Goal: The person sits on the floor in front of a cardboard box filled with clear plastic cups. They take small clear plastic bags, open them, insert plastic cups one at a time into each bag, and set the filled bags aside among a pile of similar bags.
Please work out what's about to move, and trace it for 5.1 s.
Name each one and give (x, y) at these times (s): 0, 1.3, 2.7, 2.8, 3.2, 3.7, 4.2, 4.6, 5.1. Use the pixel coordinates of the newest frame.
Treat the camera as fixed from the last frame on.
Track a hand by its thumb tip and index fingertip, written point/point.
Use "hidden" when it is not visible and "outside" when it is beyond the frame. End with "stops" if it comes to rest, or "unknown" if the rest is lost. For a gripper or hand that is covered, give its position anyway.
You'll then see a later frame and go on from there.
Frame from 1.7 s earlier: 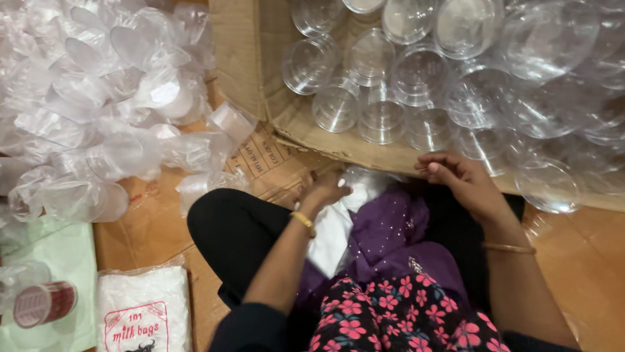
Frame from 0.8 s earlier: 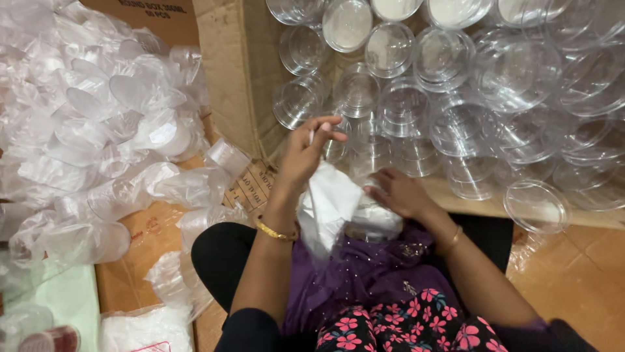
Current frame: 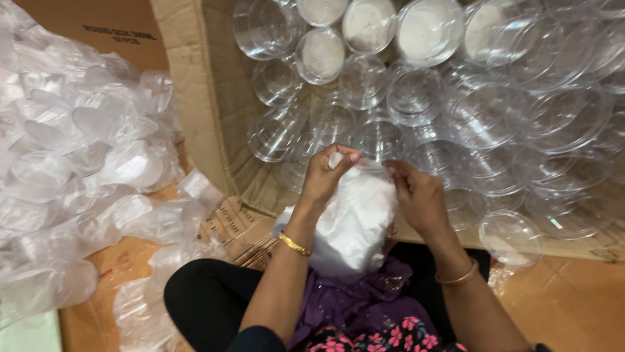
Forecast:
bunch of white plastic bags: (350, 223) (363, 189) hidden hidden (253, 190) (292, 220) (310, 199) (303, 208) (306, 220)
small clear plastic bag: (371, 196) (459, 159) (308, 214) (313, 228) (297, 222) (93, 159) (65, 179) stops
clear plastic cup: hidden hidden (294, 213) (321, 235) (299, 224) (79, 155) (65, 172) stops
small clear plastic bag: hidden hidden hidden hidden hidden hidden hidden (324, 181) (339, 201)
left hand: (356, 156)/(360, 156) (436, 119)/(444, 104) (330, 162)/(323, 162) (308, 154)/(298, 154) (298, 150)/(304, 147) (296, 152)/(310, 157) (310, 142)/(317, 139) (323, 151)/(327, 138) (321, 149)/(320, 169)
right hand: (392, 172)/(389, 165) (515, 140)/(516, 126) (389, 171)/(355, 177) (369, 180)/(338, 181) (287, 185)/(283, 187) (168, 164)/(163, 154) (344, 163)/(342, 161) (359, 154)/(357, 148) (402, 174)/(390, 185)

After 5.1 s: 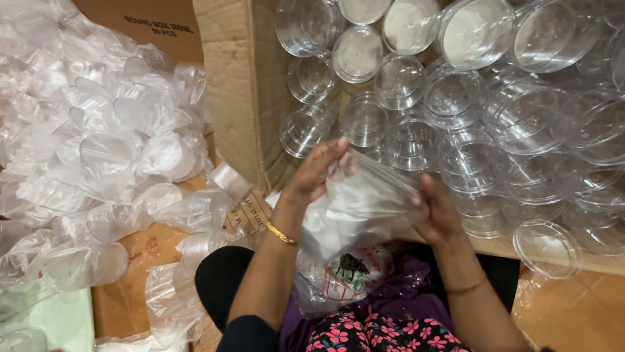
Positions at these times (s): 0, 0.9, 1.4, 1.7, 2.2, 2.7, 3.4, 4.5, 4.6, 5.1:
bunch of white plastic bags: (332, 215) (319, 198) (323, 206) (321, 214) (324, 227) (328, 205) (330, 213) (312, 194) (312, 194) (321, 183)
small clear plastic bag: (371, 198) (380, 177) (369, 176) (370, 180) (194, 171) (128, 117) stops
clear plastic cup: hidden (382, 158) (371, 156) (369, 166) (203, 187) (127, 115) stops
small clear plastic bag: hidden hidden hidden hidden hidden hidden (345, 196) (357, 149) (353, 143) (351, 98)
left hand: (351, 145)/(348, 165) (352, 140)/(357, 124) (337, 142)/(346, 142) (344, 149)/(343, 157) (328, 156)/(332, 143) (320, 137)/(335, 135) (329, 146)/(333, 157) (300, 126)/(296, 125) (299, 125)/(297, 129) (315, 113)/(317, 104)
right hand: (430, 173)/(418, 183) (417, 148)/(414, 132) (397, 142)/(394, 143) (392, 148)/(379, 153) (192, 140)/(217, 147) (347, 164)/(348, 155) (380, 151)/(373, 165) (342, 142)/(343, 118) (338, 134)/(341, 107) (342, 111)/(340, 84)

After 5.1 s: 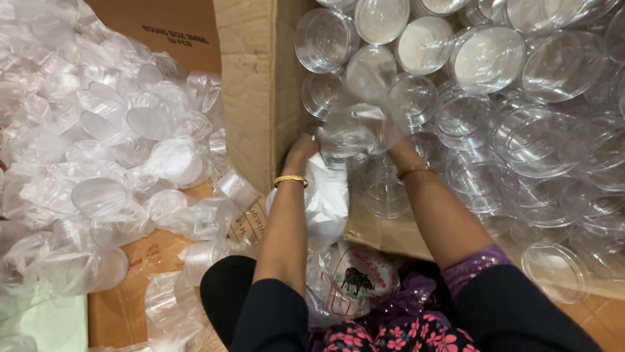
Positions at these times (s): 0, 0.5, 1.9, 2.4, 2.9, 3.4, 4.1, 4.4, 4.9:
bunch of white plastic bags: (325, 198) (316, 213) (339, 214) (343, 218) (339, 251) (318, 225) (336, 217) (330, 234) (335, 220)
small clear plastic bag: (359, 115) (364, 135) (100, 157) stops
clear plastic cup: (347, 140) (360, 150) (105, 155) stops
small clear plastic bag: hidden hidden (351, 194) (359, 203) (373, 228) (359, 199) (368, 181) (360, 190) (381, 184)
clear plastic cup: hidden hidden hidden hidden hidden hidden (360, 162) (356, 171) (375, 178)
left hand: (323, 128)/(325, 120) (332, 151)/(331, 139) (341, 159)/(345, 159) (343, 162)/(350, 159) (340, 192)/(332, 203) (320, 166)/(319, 165) (343, 142)/(348, 142) (329, 166)/(335, 165) (349, 141)/(355, 137)
right hand: (350, 128)/(349, 102) (371, 142)/(364, 134) (372, 168)/(370, 167) (383, 168)/(378, 163) (442, 197)/(426, 196) (372, 161)/(366, 157) (390, 140)/(388, 144) (377, 155)/(376, 162) (395, 148)/(375, 152)

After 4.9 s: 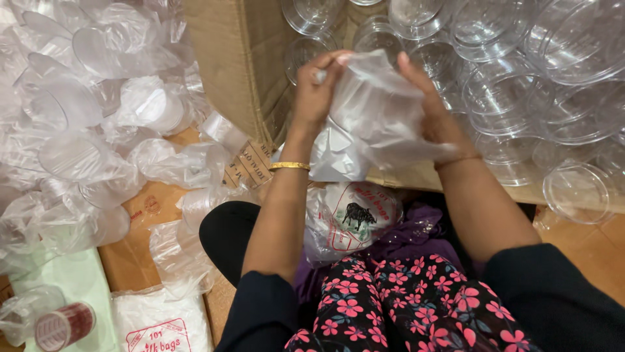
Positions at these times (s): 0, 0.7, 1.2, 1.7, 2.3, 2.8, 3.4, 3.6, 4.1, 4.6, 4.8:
bunch of white plastic bags: (334, 156) (343, 155) (347, 151) (352, 173) (338, 172) (330, 184) (353, 157) (344, 183) (363, 152) stops
small clear plastic bag: (383, 112) (92, 72) hidden hidden hidden hidden hidden hidden hidden hidden hidden
clear plastic cup: (376, 106) (71, 68) hidden hidden hidden hidden hidden hidden hidden hidden hidden
small clear plastic bag: hidden hidden hidden (370, 149) (378, 146) (387, 118) (276, 129) (152, 74) (24, 35) stops
clear plastic cup: hidden hidden hidden hidden (374, 117) (364, 143) (281, 134) (139, 86) (18, 29) stops
left hand: (344, 62)/(352, 57) (321, 91)/(334, 86) (338, 93)/(347, 86) (353, 101)/(356, 115) (351, 104)/(348, 99) (335, 129)/(336, 127) (351, 90)/(350, 83) (337, 94)/(350, 93) (336, 79)/(347, 75) (354, 96)/(352, 89) (359, 98)/(355, 92)
right hand: (400, 67)/(376, 74) (172, 72)/(165, 51) (373, 111)/(371, 109) (409, 115)/(397, 128) (402, 105)/(405, 99) (382, 130)/(381, 127) (299, 79)/(290, 82) (147, 35)/(179, 45) (348, 100)/(349, 71) (392, 105)/(388, 100) (398, 102)/(393, 96)

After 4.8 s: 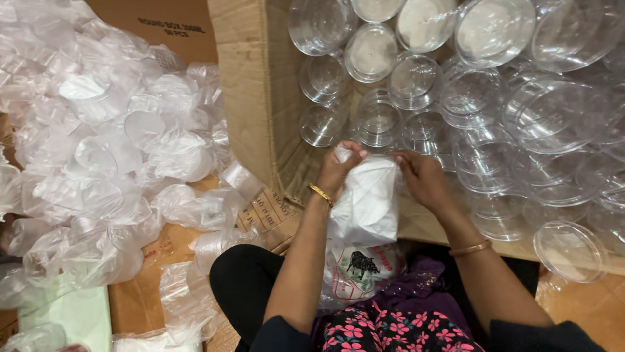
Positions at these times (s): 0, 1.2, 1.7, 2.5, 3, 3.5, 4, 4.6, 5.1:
bunch of white plastic bags: (365, 200) (416, 186) (405, 212) (379, 172) (379, 185) (386, 189) (397, 216) (379, 194) (377, 231)
small clear plastic bag: (376, 181) (530, 149) (476, 187) (151, 107) hidden hidden hidden hidden hidden
clear plastic cup: hidden hidden (479, 158) (141, 98) hidden hidden hidden hidden hidden
small clear plastic bag: hidden hidden hidden hidden hidden (396, 170) (419, 209) (472, 199) (419, 210)
left hand: (363, 155)/(360, 150) (501, 97)/(503, 83) (454, 132)/(449, 131) (345, 149)/(357, 141) (356, 131)/(369, 137) (384, 142)/(388, 137) (390, 143)/(386, 160) (450, 137)/(442, 128) (399, 165)/(404, 162)
right hand: (398, 160)/(394, 154) (624, 123)/(609, 110) (525, 149)/(516, 147) (202, 108)/(204, 114) (389, 153)/(390, 149) (414, 152)/(415, 147) (472, 166)/(454, 178) (532, 153)/(523, 139) (452, 173)/(454, 171)

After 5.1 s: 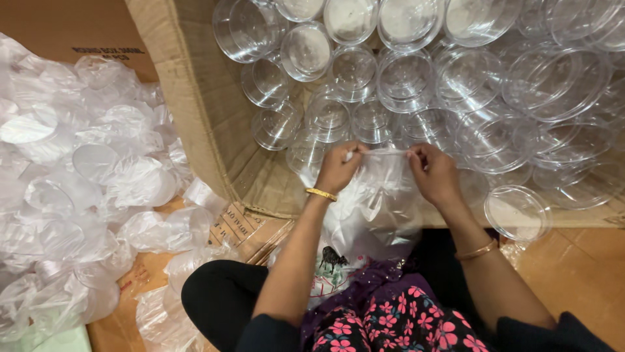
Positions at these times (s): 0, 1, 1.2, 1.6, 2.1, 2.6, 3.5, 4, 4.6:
bunch of white plastic bags: (350, 220) (335, 215) (334, 206) (334, 190) (352, 184) (350, 190) (346, 210) (371, 193) (338, 158)
small clear plastic bag: (386, 194) (386, 183) (349, 192) (224, 205) hidden hidden hidden hidden hidden
clear plastic cup: (387, 168) (377, 175) (347, 192) (223, 212) hidden hidden hidden hidden hidden
small clear plastic bag: hidden hidden hidden hidden hidden (355, 175) (357, 197) (398, 167) (402, 128)
left hand: (360, 152)/(366, 149) (341, 163)/(342, 150) (335, 145)/(332, 126) (318, 150)/(329, 149) (310, 139)/(327, 143) (333, 152)/(336, 141) (318, 157)/(327, 164) (350, 140)/(352, 148) (367, 97)/(367, 76)
right hand: (410, 152)/(412, 150) (382, 167)/(367, 164) (360, 150)/(337, 157) (202, 161)/(227, 164) (307, 134)/(302, 115) (372, 159)/(371, 150) (381, 168)/(378, 174) (488, 132)/(468, 139) (443, 90)/(441, 85)

